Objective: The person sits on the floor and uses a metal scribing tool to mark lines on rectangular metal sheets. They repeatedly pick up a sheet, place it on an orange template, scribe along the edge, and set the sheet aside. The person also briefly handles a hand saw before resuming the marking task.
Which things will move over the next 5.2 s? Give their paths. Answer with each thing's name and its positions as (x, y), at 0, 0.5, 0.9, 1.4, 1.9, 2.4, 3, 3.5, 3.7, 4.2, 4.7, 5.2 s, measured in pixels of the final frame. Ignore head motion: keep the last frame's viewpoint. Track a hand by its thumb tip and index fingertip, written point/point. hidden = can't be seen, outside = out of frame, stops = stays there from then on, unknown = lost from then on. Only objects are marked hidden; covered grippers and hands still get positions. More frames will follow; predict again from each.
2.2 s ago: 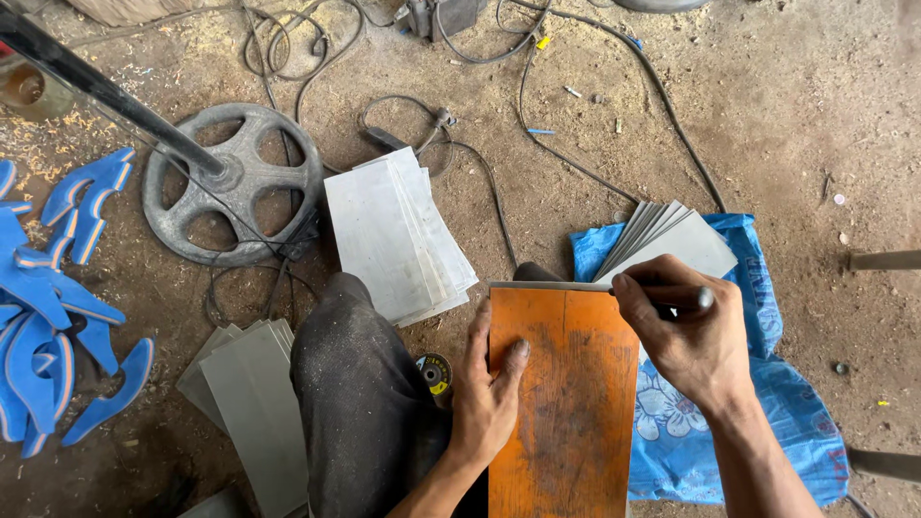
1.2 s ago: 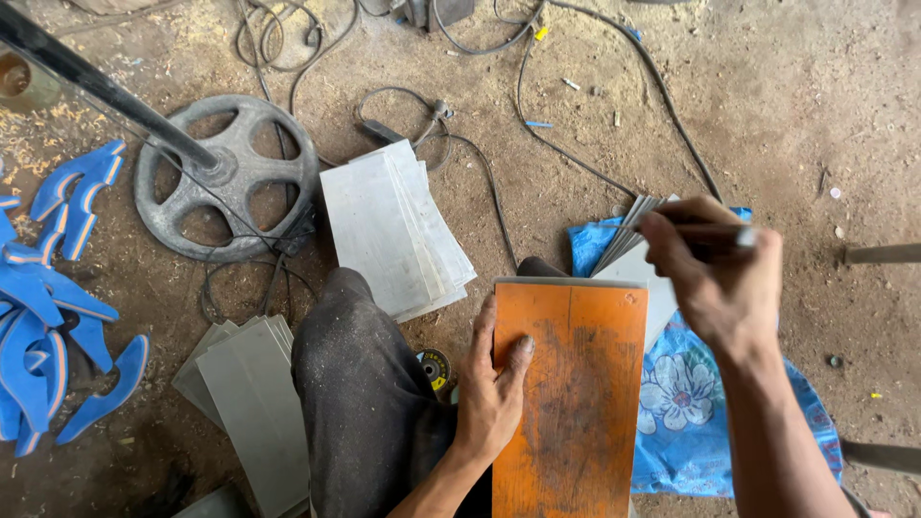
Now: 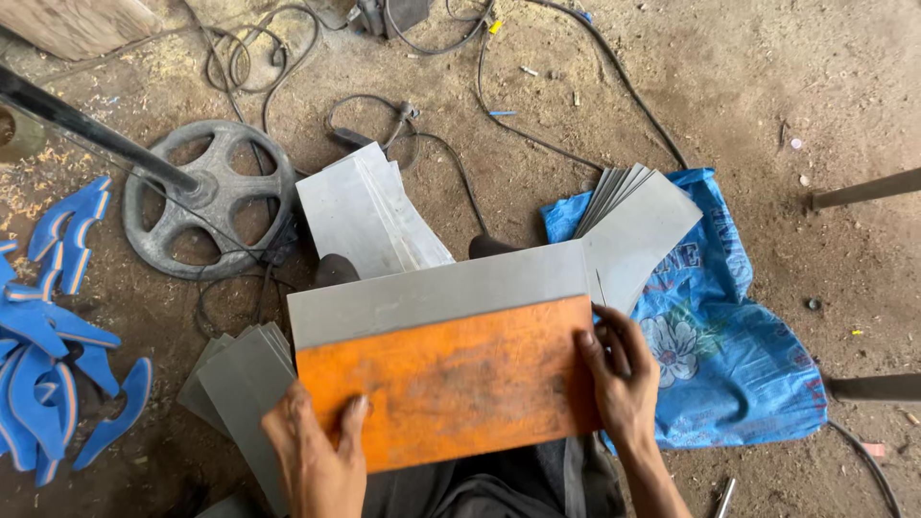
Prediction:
orange rectangular template: (452, 383) (451, 402) (452, 406) (453, 410) (453, 410) (522, 392) (538, 371) (540, 375) (505, 391) (443, 412) (442, 411) (457, 405)
metal scribing tool: (604, 342) (607, 350) (610, 355) (612, 353) (615, 350) (661, 337) (668, 323) (674, 328) (659, 333) (609, 349) (608, 351) (616, 352)
grey rectangular metal sheet: (440, 294) (439, 305) (438, 309) (439, 313) (439, 313) (500, 294) (521, 287) (522, 289) (485, 297) (430, 319) (431, 319) (446, 310)
left hand: (358, 404)/(297, 381) (348, 415)/(298, 395) (347, 421)/(297, 401) (349, 429)/(298, 408) (348, 428)/(297, 408) (392, 399)/(342, 381) (401, 394)/(354, 374) (400, 393)/(355, 375) (380, 407)/(336, 392) (330, 426)/(292, 396) (333, 427)/(292, 395) (354, 419)/(315, 397)
right hand: (583, 337)/(596, 312) (586, 359)/(597, 331) (589, 362)/(598, 335) (593, 364)/(602, 335) (594, 365)/(602, 337) (646, 341)/(648, 329) (640, 315)/(663, 299) (652, 324)/(667, 310) (635, 348)/(646, 328) (585, 369)/(594, 343) (587, 369)/(596, 344) (601, 362)/(612, 338)

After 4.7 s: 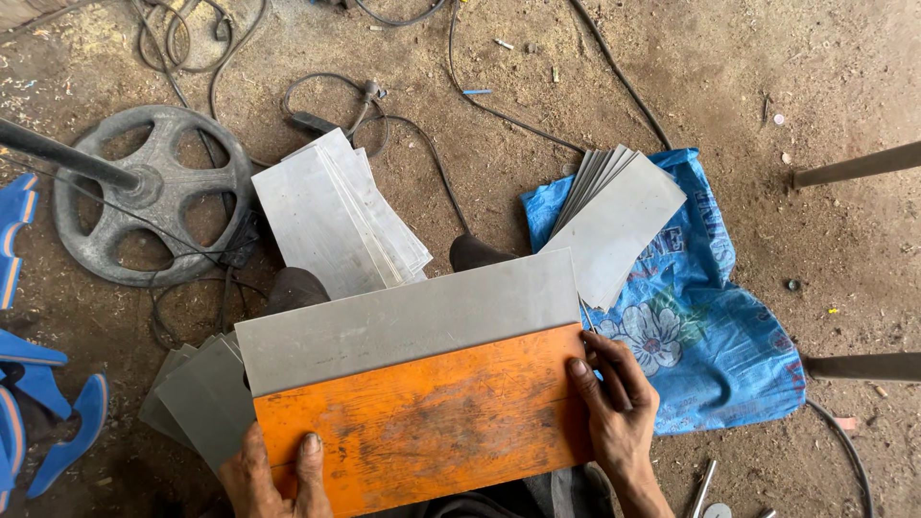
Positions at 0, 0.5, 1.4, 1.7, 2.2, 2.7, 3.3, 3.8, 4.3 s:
orange rectangular template: (426, 420) (441, 415) (493, 389) (489, 389) (496, 391) (494, 392) (461, 405) (440, 408) (441, 406)
metal scribing tool: (596, 348) (604, 349) (554, 302) (419, 319) (405, 325) (405, 339) (601, 313) (636, 307) (657, 300)
grey rectangular metal sheet: (410, 322) (419, 318) (413, 334) (433, 341) (422, 337) (433, 328) (408, 329) (413, 322) (414, 324)
left hand: (310, 442)/(264, 412) (332, 437)/(287, 418) (489, 393)/(403, 352) (489, 393)/(405, 352) (489, 389)/(409, 349) (494, 397)/(415, 350) (466, 413)/(378, 369) (446, 422)/(362, 375) (446, 419)/(366, 373)
right hand: (575, 368)/(583, 342) (589, 360)/(599, 335) (544, 297)/(544, 285) (384, 330)/(395, 322) (374, 340)/(383, 332) (375, 352)/(383, 345) (570, 315)/(577, 310) (607, 307)/(614, 305) (634, 294)/(637, 290)

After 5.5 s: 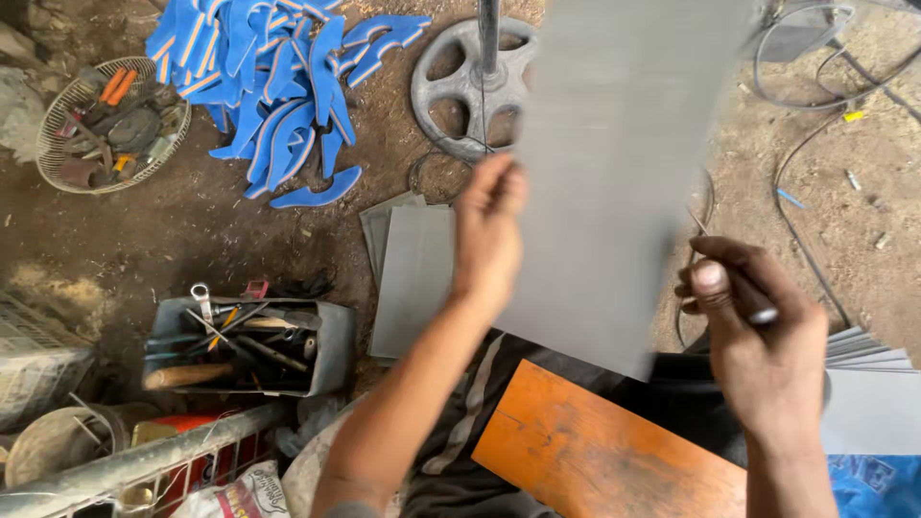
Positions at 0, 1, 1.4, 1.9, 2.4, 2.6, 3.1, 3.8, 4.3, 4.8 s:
orange rectangular template: (619, 460) (619, 460) (619, 460) (619, 460) (619, 460) (619, 460) (630, 471) (703, 434) (670, 443) (656, 434)
metal scribing tool: (731, 281) (817, 364) (811, 373) (778, 373) (800, 375) (811, 376) (610, 400) (796, 511) (763, 510) (778, 446)
grey rectangular metal sheet: (612, 173) (412, 289) (416, 274) stops
grey rectangular metal sheet: (583, 185) (583, 185) (583, 185) (574, 180) (791, 193) (766, 265) (559, 266) (628, 356) (755, 311) (744, 319)
left hand: (517, 183)/(518, 165) (469, 304)/(465, 288) (516, 250)/(505, 247) (536, 210)/(534, 204) (611, 320)/(615, 304) (671, 336)/(647, 266) (479, 188)/(481, 158) (616, 292)/(620, 270) (674, 356)/(653, 291) (642, 348)/(627, 295)
right hand: (729, 277)/(731, 260) (806, 375)/(802, 374) (799, 385)/(794, 380) (753, 370)/(750, 354) (719, 250)/(752, 226) (759, 323)/(774, 292) (589, 427)/(594, 391) (771, 482)/(772, 475) (710, 482)/(732, 484) (726, 426)/(767, 413)

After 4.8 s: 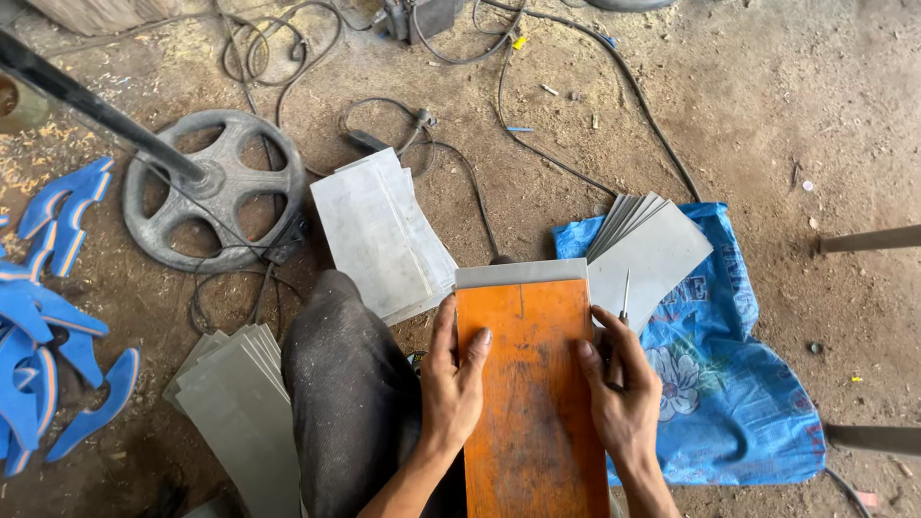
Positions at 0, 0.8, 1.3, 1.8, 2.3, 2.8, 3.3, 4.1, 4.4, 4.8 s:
orange rectangular template: (530, 407) (530, 409) (533, 406) (553, 398) (532, 407) (553, 404) (539, 403) (548, 405) stops
metal scribing tool: (620, 334) (621, 342) (625, 343) (645, 333) (625, 341) (645, 338) (634, 343) (673, 303) (640, 281) (640, 279)
grey rectangular metal sheet: (521, 272) (523, 282) (528, 284) (552, 277) (528, 283) (552, 278) (537, 279) stops
left hand: (484, 337)/(450, 297) (491, 357)/(452, 310) (497, 355)/(461, 307) (518, 345)/(482, 297) (497, 351)/(461, 305) (517, 346)/(478, 300) (506, 347)/(472, 300) (517, 350)/(480, 303) (518, 349)/(482, 303) (523, 348)/(487, 301)
right hand: (581, 347)/(600, 313) (584, 355)/(596, 330) (589, 354)/(602, 330) (614, 346)/(626, 324) (590, 353)/(603, 327) (611, 349)/(624, 326) (600, 346)/(613, 323) (646, 290)/(648, 277) (597, 272)/(602, 271) (596, 271)/(603, 271)

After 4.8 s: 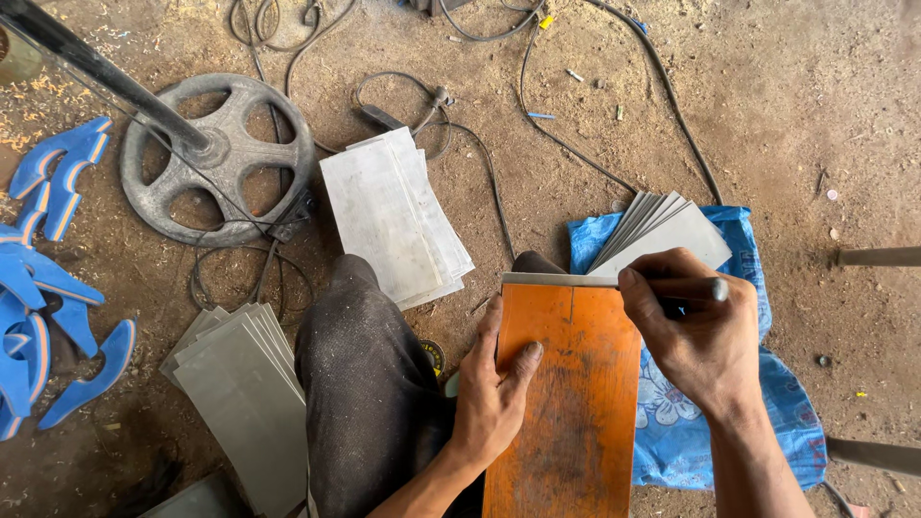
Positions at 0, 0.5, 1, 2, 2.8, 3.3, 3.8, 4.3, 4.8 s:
orange rectangular template: (564, 409) (566, 410) (567, 410) (567, 411) (615, 267) (540, 367) (543, 412) (542, 418) (569, 413)
metal scribing tool: (669, 288) (679, 286) (675, 285) (677, 245) (841, 325) (709, 368) (641, 359) (640, 371) (664, 371)
grey rectangular metal sheet: (558, 278) (561, 279) (561, 278) (570, 277) (832, 263) (456, 264) (558, 280) (555, 288) (585, 286)
left hand: (536, 348)/(500, 296) (536, 348)/(500, 298) (537, 348)/(503, 296) (537, 348)/(504, 295) (516, 333)/(523, 322) (490, 281)/(455, 239) (507, 338)/(482, 292) (503, 348)/(482, 307) (531, 342)/(511, 307)
right hand: (623, 276)/(629, 276) (629, 275)/(631, 277) (628, 276)/(631, 278) (628, 235)/(632, 227) (806, 280)/(794, 276) (688, 352)/(684, 327) (608, 353)/(633, 323) (609, 366)/(632, 338) (634, 363)/(656, 336)

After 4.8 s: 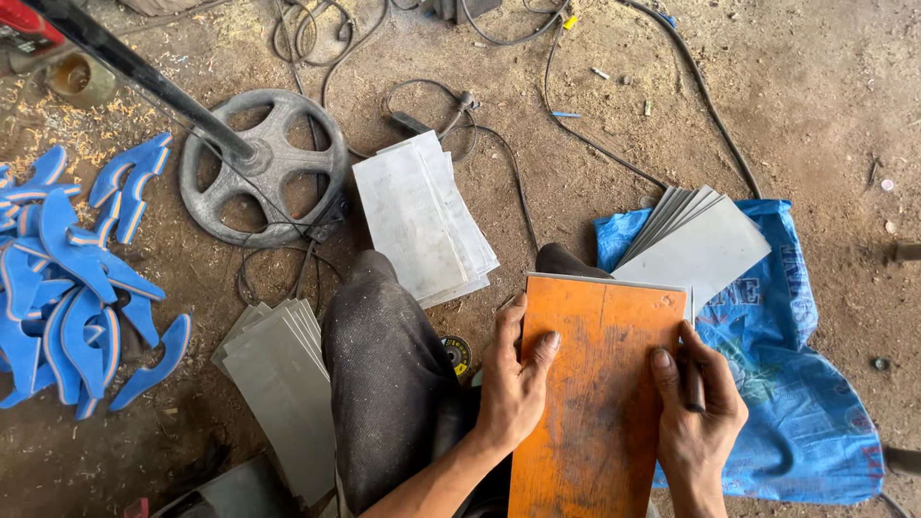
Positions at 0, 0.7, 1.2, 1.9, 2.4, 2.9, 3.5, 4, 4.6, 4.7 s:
orange rectangular template: (591, 407) (570, 410) (573, 412) (585, 412) (587, 413) (520, 347) (505, 356) (477, 394) (476, 404) (478, 405)
metal scribing tool: (692, 367) (671, 370) (767, 358) (710, 297) (693, 259) (706, 294) (678, 345) (663, 391) (665, 409) (667, 412)
grey rectangular metal sheet: (607, 281) (583, 282) (588, 283) (585, 282) (591, 280) (553, 273) (508, 266) (482, 293) (482, 300) (484, 301)
left hand: (552, 335)/(532, 301) (528, 339)/(513, 302) (532, 339)/(515, 301) (547, 340)/(532, 306) (551, 341)/(535, 302) (614, 263)/(631, 226) (398, 357)/(347, 322) (369, 386)/(323, 348) (368, 390)/(322, 360) (373, 392)/(325, 360)
right hand: (660, 359)/(684, 332) (639, 362)/(665, 333) (738, 327)/(745, 296) (658, 282)/(665, 286) (654, 249)/(658, 245) (661, 279)/(666, 259) (637, 346)/(671, 314) (632, 391)/(655, 361) (639, 403)/(662, 371) (642, 406)/(666, 374)

